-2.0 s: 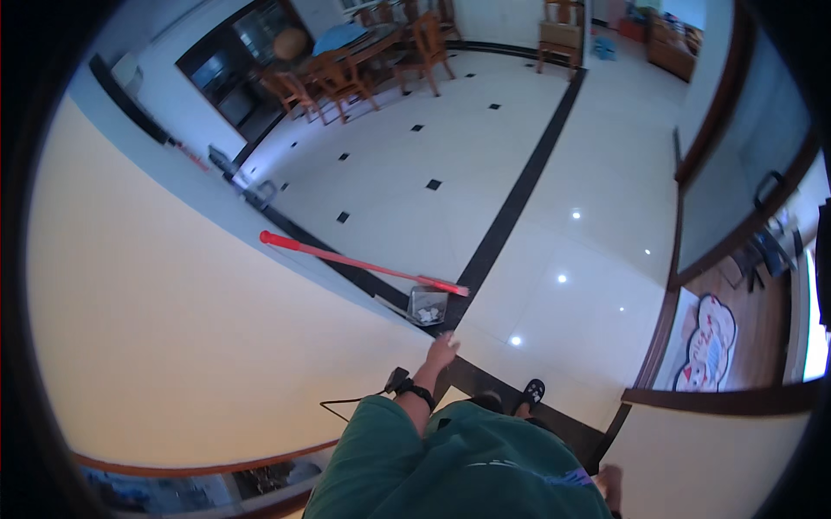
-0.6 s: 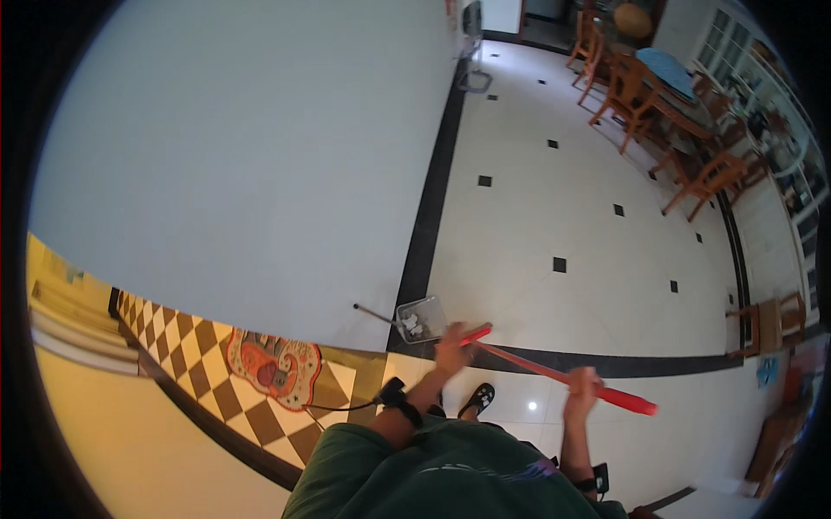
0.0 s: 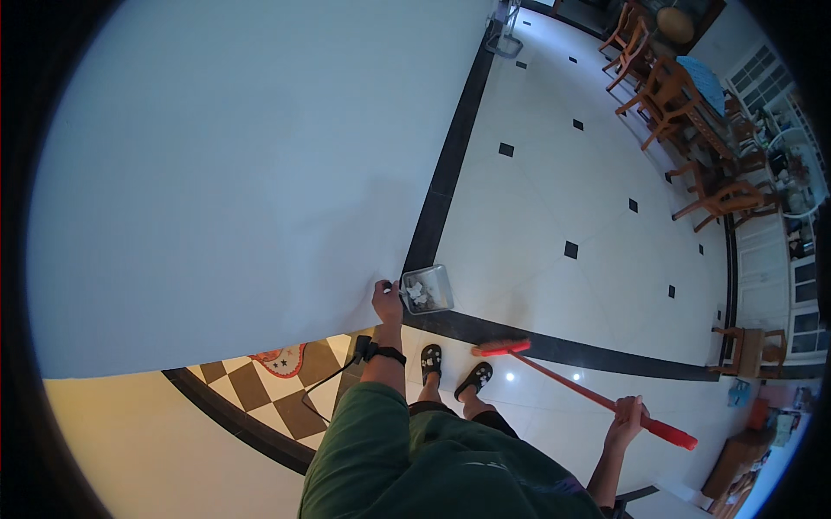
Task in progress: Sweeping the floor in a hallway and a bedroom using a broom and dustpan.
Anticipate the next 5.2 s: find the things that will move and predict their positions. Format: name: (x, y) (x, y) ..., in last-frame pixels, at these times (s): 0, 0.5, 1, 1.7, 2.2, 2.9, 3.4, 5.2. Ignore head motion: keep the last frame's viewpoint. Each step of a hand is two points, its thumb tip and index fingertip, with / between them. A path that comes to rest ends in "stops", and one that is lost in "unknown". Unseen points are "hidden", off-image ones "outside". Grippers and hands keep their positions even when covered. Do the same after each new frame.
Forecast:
red broom: (584, 392) (592, 395) (575, 404) (509, 443) (521, 442) (439, 376) (255, 385) (108, 236)
metal long-handled dustpan: (425, 291) (426, 318) (397, 371) (353, 338) (354, 335) (354, 335) (354, 335) hidden
left hand: (396, 283)/(387, 282) (398, 345)/(390, 342) (337, 356)/(332, 351) (314, 325)/(313, 318) (315, 317)/(304, 306) outside (274, 468)/(275, 465) (131, 357)/(135, 359)
right hand: (640, 396)/(629, 417) (640, 388)/(631, 409) (628, 393)/(622, 414) (573, 456)/(565, 469) (564, 447)/(562, 462) (344, 439)/(375, 454) (146, 456)/(162, 464) (65, 247)/(69, 248)

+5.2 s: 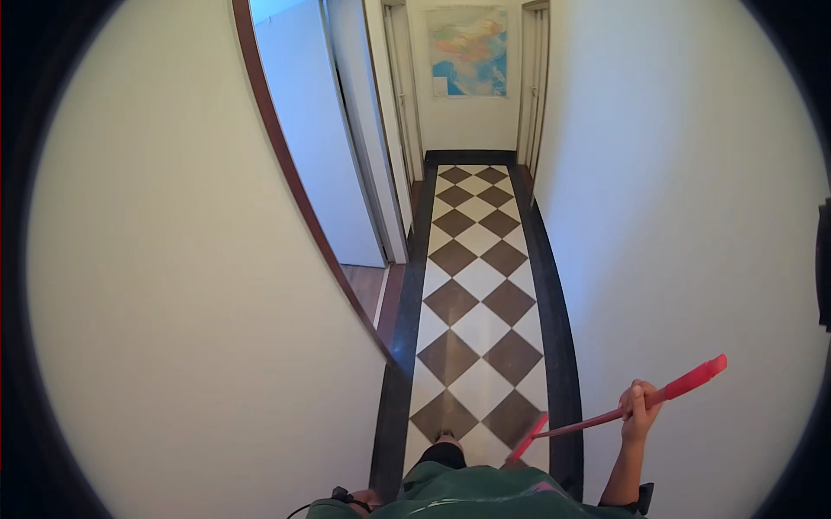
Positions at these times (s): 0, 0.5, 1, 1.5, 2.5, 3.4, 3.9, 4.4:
red broom: (610, 416) (555, 241) (454, 162) (347, 151) (217, 174) (165, 191) (138, 203) (121, 222)
left hand: (390, 490)/(388, 489) (454, 312)/(452, 311) (406, 265)/(403, 268) (346, 261)/(346, 266) (276, 290)/(282, 295) (206, 280)/(209, 286) (169, 290)/(172, 296) (175, 283)/(176, 288)
right hand: (640, 387)/(638, 407) (588, 212)/(589, 233) (456, 149)/(464, 159) (342, 145)/(352, 149) (214, 168)/(217, 170) (164, 186)/(168, 188) (135, 200)/(139, 203) (116, 218)/(120, 223)

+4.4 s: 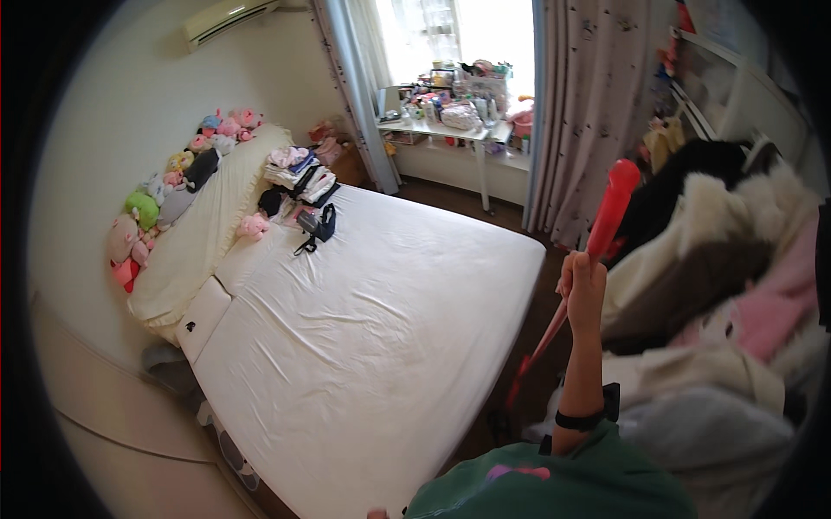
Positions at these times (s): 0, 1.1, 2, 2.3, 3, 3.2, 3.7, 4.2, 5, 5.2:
red broom: (566, 308) (591, 135) (579, 110) (559, 106) (524, 119) (502, 115) (475, 104) (442, 99) (377, 116) (369, 126)
left hand: (394, 507)/(388, 503) (462, 372)/(458, 376) (489, 310)/(486, 317) (518, 254)/(513, 261) (525, 157)/(513, 152) (509, 141)/(501, 141) (477, 134)/(477, 133) (445, 128)/(446, 127) (379, 141)/(381, 140) (372, 149)/(372, 147)
right hand: (584, 253)/(571, 285) (602, 111)/(597, 132) (586, 93)/(589, 106) (560, 98)/(564, 106) (522, 85)/(527, 96) (498, 84)/(503, 92) (482, 69)/(479, 74) (449, 59)/(448, 66) (381, 88)/(384, 88) (373, 100)/(375, 100)

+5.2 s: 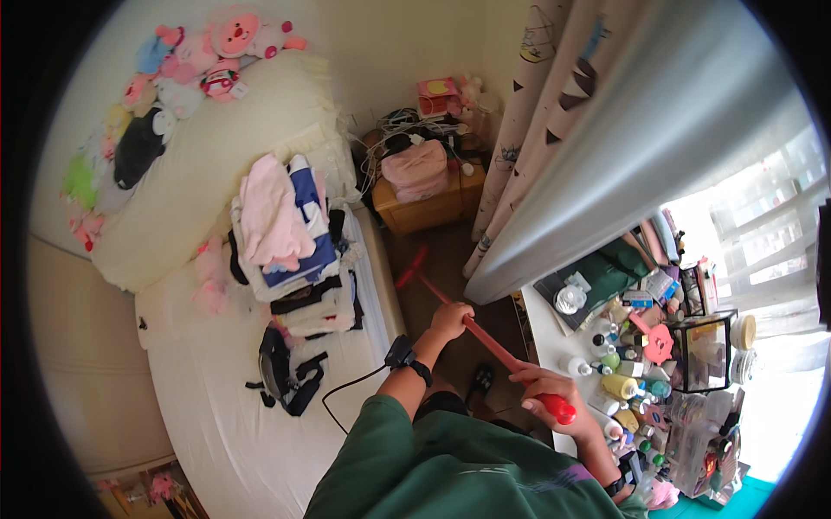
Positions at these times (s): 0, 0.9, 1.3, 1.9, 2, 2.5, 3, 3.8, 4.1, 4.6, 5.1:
red broom: (484, 337) (488, 278) (505, 312) (487, 330) (487, 343) (528, 427) (506, 465) (486, 467) outside (460, 467) outside
left hand: (467, 318)/(470, 317) (490, 283)/(492, 282) (506, 330)/(509, 331) (480, 331)/(481, 334) (477, 343)/(480, 348) (509, 412)/(513, 416) (485, 437)/(490, 439) (478, 429)/(476, 427) (452, 490)/(453, 487) (460, 424)/(462, 425) (464, 487)/(465, 489)
right hand: (524, 407)/(532, 404) (501, 334)/(507, 335) (530, 355)/(527, 360) (483, 374)/(493, 377) (482, 385)/(493, 389) (554, 492)/(555, 496) outside outside outside outside outside

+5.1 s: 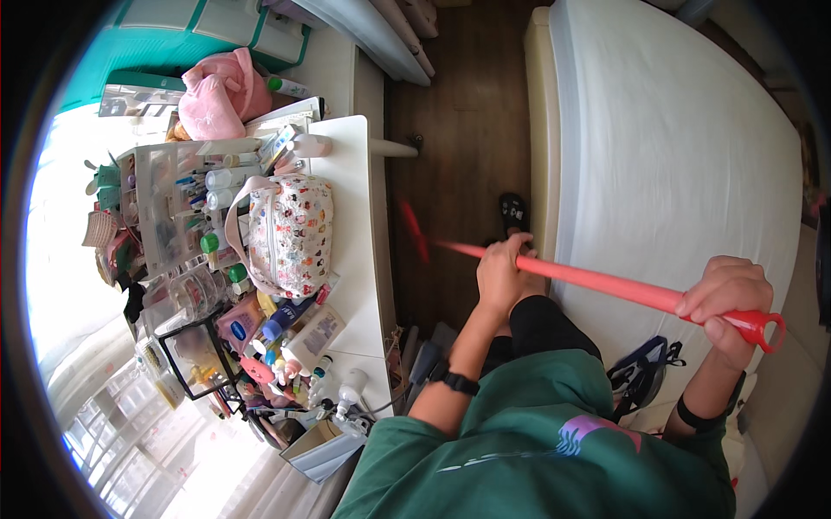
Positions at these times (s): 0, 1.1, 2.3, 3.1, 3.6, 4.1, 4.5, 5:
red broom: (571, 275) (532, 320) (454, 313) (470, 349) (368, 295) (403, 170) (354, 86) (411, 5)
left hand: (525, 253)/(524, 243) (525, 292)/(524, 284) (472, 289)/(472, 279) (484, 320)/(489, 320) (403, 239)/(407, 237) (433, 158)/(431, 156) (389, 89)/(393, 93) (444, 34)/(435, 32)
right hand: (704, 329)/(699, 318) (641, 403)/(634, 395) (427, 391)/(430, 370) (458, 375)/(450, 359) (202, 344)/(202, 322) (304, 91)/(292, 96) outside outside

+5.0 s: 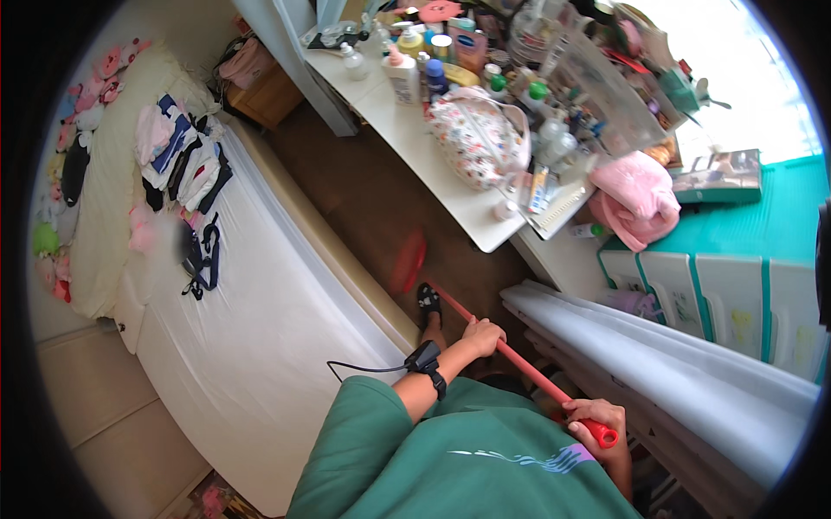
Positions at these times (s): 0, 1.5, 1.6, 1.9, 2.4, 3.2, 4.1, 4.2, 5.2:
red broom: (509, 353) (562, 462) (564, 461) (554, 449) (496, 453) (449, 491) (467, 512) (465, 515) (443, 489)
left hand: (491, 344)/(499, 341) (541, 431)/(541, 428) (540, 434)/(539, 431) (534, 406)/(531, 407) (484, 412)/(480, 416) (443, 445)/(438, 448) (460, 466)/(464, 468) (458, 467)/(463, 470) (421, 422)/(412, 424)
right hand: (571, 425)/(575, 420) outside outside (573, 514)/(569, 513) outside/(495, 518) outside outside outside outside

